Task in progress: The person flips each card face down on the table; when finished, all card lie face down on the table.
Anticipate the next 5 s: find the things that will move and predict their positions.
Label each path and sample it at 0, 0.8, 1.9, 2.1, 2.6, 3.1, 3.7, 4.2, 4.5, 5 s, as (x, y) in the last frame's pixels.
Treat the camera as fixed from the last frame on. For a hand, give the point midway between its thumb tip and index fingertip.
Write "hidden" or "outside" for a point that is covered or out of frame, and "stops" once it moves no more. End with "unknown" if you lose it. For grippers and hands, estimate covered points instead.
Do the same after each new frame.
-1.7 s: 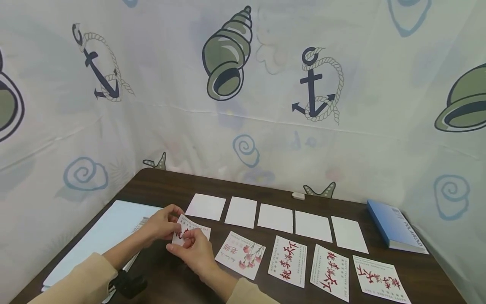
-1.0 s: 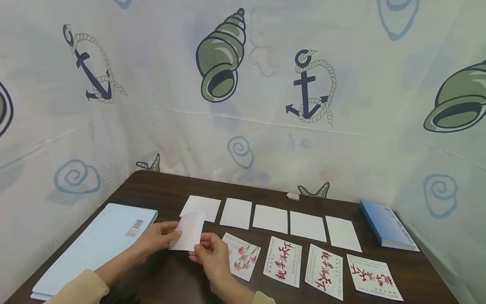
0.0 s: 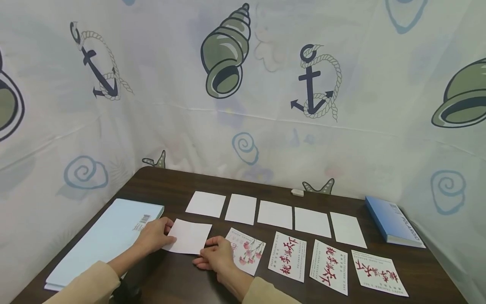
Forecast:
white card with pink flowers: (242, 251) (239, 250) (239, 249) (240, 245) (240, 238) (244, 230) (233, 235) (230, 241) stops
left hand: (167, 233) (170, 229) (224, 233) (222, 230) (222, 225) (232, 217) (213, 230) (210, 236) stops
right hand: (196, 248) (253, 241) (255, 243) (254, 239) (217, 242) (233, 239) (245, 238) (243, 245) stops

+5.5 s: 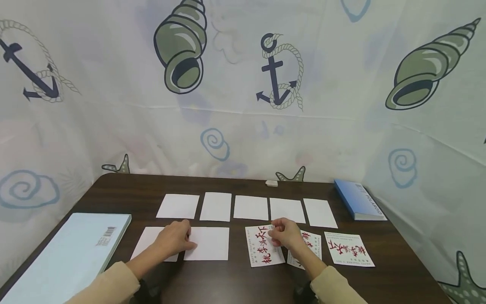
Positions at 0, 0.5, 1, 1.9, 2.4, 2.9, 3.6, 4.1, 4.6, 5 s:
white card with red calligraphy: (264, 245) (266, 244) (262, 245) (262, 241) (261, 238) (258, 229) (255, 243) stops
left hand: (186, 241) (192, 235) (238, 226) (241, 222) (249, 220) (241, 232) (235, 244) stops
right hand: (263, 228) (266, 230) (267, 231) (249, 237) (248, 239) (261, 227) (262, 244) (261, 245) (261, 244) (296, 230)

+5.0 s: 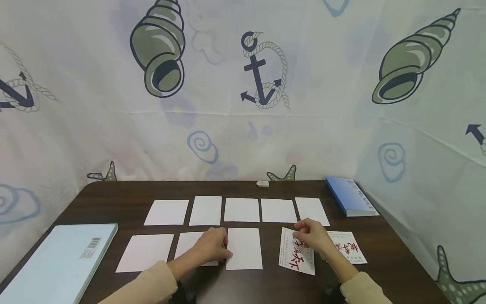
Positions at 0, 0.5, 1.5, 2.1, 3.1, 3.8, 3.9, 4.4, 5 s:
white card with red calligraphy: (297, 251) (297, 250) (292, 248) (289, 246) (285, 233) (285, 247) stops
left hand: (223, 250) (223, 248) (275, 229) (273, 226) (267, 232) (264, 243) stops
right hand: (287, 231) (303, 238) (299, 234) (278, 242) (292, 232) (292, 245) (292, 245) (291, 245) (343, 232)

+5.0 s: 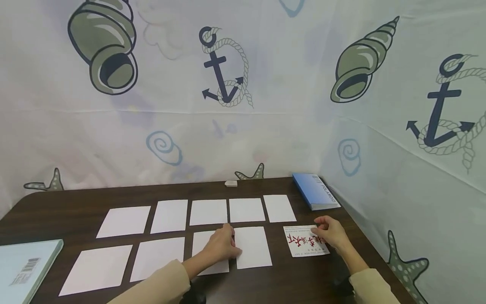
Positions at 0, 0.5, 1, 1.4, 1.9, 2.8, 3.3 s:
white card with red calligraphy: (306, 241) (306, 239) (307, 239) (307, 239) (300, 236) (295, 232) (298, 242)
left hand: (231, 243) (240, 235) (279, 228) (282, 226) (282, 220) (270, 230) (272, 240)
right hand: (308, 226) (308, 230) (309, 229) (307, 229) (285, 237) (304, 231) (306, 241)

